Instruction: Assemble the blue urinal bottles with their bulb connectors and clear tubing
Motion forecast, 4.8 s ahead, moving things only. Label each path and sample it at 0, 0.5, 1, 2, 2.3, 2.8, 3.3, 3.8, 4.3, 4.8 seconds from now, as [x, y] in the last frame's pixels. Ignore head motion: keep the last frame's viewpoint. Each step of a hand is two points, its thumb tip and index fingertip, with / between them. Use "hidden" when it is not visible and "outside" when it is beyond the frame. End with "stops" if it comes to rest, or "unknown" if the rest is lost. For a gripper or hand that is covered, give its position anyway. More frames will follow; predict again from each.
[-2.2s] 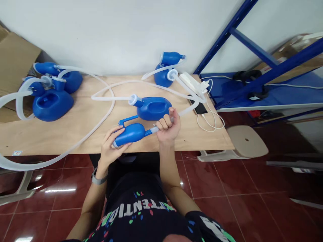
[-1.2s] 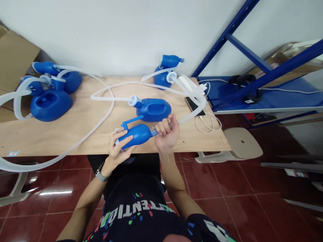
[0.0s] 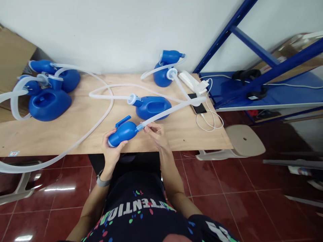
blue bulb connector with handle: [124, 133] [125, 132] [123, 133] [125, 123] [126, 120] [142, 104] [135, 70] stops
blue urinal bottle: [153, 108] [153, 108] [153, 108] [143, 113] [141, 119] [139, 119] [130, 85] [133, 85] stops
clear corrugated tube: [136, 85] [137, 81] [136, 81] [156, 33] [164, 12] [182, 11] [170, 5] [177, 15] stops
blue urinal bottle: [49, 105] [49, 105] [49, 105] [49, 105] [49, 105] [49, 105] [49, 105] [48, 105] [77, 119] [117, 131]
blue bulb connector with handle: [31, 85] [31, 85] [31, 85] [31, 85] [31, 85] [31, 85] [31, 85] [31, 85] [58, 104] [113, 113]
clear corrugated tube: [44, 164] [44, 164] [44, 164] [44, 164] [44, 164] [44, 164] [44, 164] [44, 164] [12, 210] [91, 171]
left hand: [128, 139]/[116, 131] [125, 140]/[119, 138] [126, 139]/[116, 132] unknown
right hand: [144, 128]/[143, 127] [141, 128]/[139, 126] [139, 128]/[137, 126] [144, 118]/[153, 107] [136, 124]/[145, 113] [137, 119]/[147, 108] [137, 86]/[143, 81] [128, 121]/[127, 118] [131, 115]/[131, 107] [123, 126]/[123, 111]

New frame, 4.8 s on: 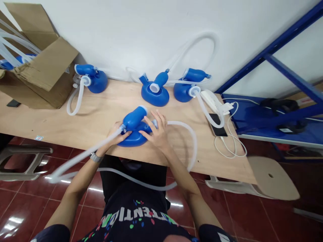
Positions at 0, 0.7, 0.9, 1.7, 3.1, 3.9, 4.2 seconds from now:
blue urinal bottle: [134, 136] [141, 130] [142, 131] [148, 125] [162, 113] stops
blue bulb connector with handle: [134, 118] [151, 109] [156, 107] [137, 106] [150, 133] stops
clear corrugated tube: [103, 169] [142, 166] [144, 166] [150, 173] [161, 173] stops
left hand: [132, 133]/[127, 127] [141, 136]/[137, 134] [140, 120]/[136, 113] [118, 104]/[119, 102] [134, 133]/[133, 138] [138, 134]/[134, 142] [134, 133]/[130, 140]
right hand: [140, 132]/[143, 118] [146, 112]/[156, 99] [150, 108]/[160, 99] [149, 130]/[149, 122] [146, 140]/[144, 131] [148, 142]/[143, 136] [148, 141]/[144, 135]

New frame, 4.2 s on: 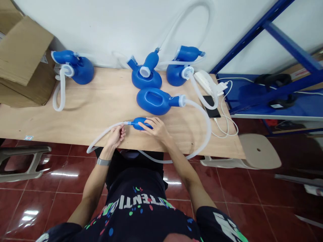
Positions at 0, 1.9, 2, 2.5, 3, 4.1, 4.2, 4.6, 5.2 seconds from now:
blue bulb connector with handle: [142, 124] [154, 109] [154, 109] [132, 120] [127, 120] [131, 130] [132, 131] [130, 125] [135, 110]
clear corrugated tube: [154, 160] [140, 148] stops
translucent lid with tether: hidden hidden hidden [148, 118] [142, 116] [155, 122] stops
white sealing ring: hidden hidden hidden hidden hidden [142, 123] [142, 123] [164, 120] [168, 125]
left hand: [126, 123]/[123, 131] [103, 2]/outside [116, 30]/[104, 13] [136, 131]/[131, 116] [132, 127]/[125, 118] [132, 134]/[126, 121] [132, 136]/[127, 123] [129, 131]/[122, 118] [132, 111]/[126, 103]
right hand: [141, 131]/[137, 125] [151, 120]/[152, 108] [150, 120]/[153, 108] [141, 113]/[139, 114] [142, 102]/[143, 110] [139, 122]/[139, 121] [138, 122]/[140, 122] [158, 119]/[158, 121] [165, 120]/[162, 114]

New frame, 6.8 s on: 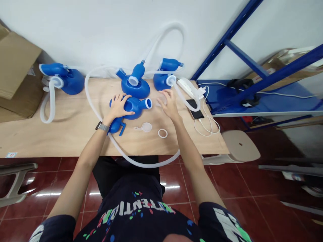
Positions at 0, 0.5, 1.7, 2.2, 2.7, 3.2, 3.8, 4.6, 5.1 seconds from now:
blue bulb connector with handle: [117, 125] [117, 125] [128, 135] [135, 146] [123, 128] stops
white sealing ring: [163, 133] [163, 133] [163, 133] [163, 133] [161, 132] [150, 102] [146, 102] stops
white sealing ring: [148, 103] [147, 103] [141, 127] [148, 140] [133, 124] stops
left hand: [135, 114]/[131, 97] [135, 113]/[131, 97] [128, 144]/[127, 125] [136, 155]/[136, 135] [126, 135]/[126, 120] [128, 110]/[124, 97] [134, 106]/[128, 96] [134, 106]/[128, 95] [127, 129]/[123, 118]
right hand: [158, 98]/[158, 95] [142, 105]/[149, 108] [140, 128]/[137, 124] [137, 152]/[133, 131] [159, 133]/[158, 126] [151, 104]/[147, 96] [140, 105]/[142, 94] [141, 101]/[142, 92] unknown

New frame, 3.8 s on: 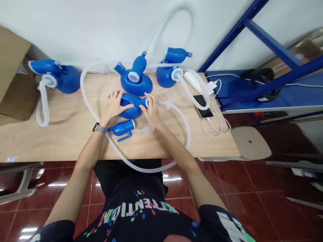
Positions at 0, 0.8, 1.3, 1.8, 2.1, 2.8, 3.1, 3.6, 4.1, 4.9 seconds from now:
blue urinal bottle: [128, 106] [128, 105] [123, 110] stops
blue bulb connector with handle: [123, 128] [123, 128] [124, 128] [129, 139] [127, 146] [132, 166] [133, 155] [123, 144] [124, 148] [127, 140]
translucent lid with tether: [148, 128] [148, 128] [146, 129] [142, 130] [140, 135] [145, 153] [146, 142] [130, 130] stops
left hand: [134, 106]/[127, 94] [134, 105]/[127, 93] [127, 131]/[123, 119] [132, 148]/[127, 131] [130, 154]/[126, 136] [136, 172]/[130, 157] [136, 160]/[132, 146] [129, 151]/[116, 137] [130, 154]/[117, 139] [132, 145]/[123, 134]

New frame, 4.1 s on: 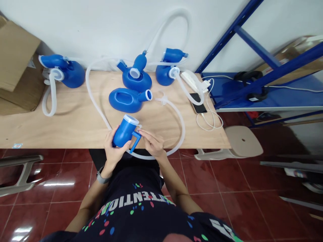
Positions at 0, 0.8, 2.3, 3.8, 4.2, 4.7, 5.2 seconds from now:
blue bulb connector with handle: [125, 132] [127, 129] [135, 124] stops
clear corrugated tube: [133, 154] [133, 154] [128, 129] [130, 131] [131, 129] [131, 137] [131, 137]
translucent lid with tether: [131, 120] [132, 120] [143, 117] stops
left hand: [130, 139]/[119, 126] [132, 134]/[123, 124] [128, 97]/[120, 89] [138, 97]/[131, 97] [140, 95]/[128, 100] stops
right hand: [144, 136]/[136, 132] [148, 123]/[147, 117] [146, 98]/[143, 89] [143, 102]/[142, 93] [143, 104]/[142, 96] [148, 104]/[147, 101] [148, 102]/[147, 102]

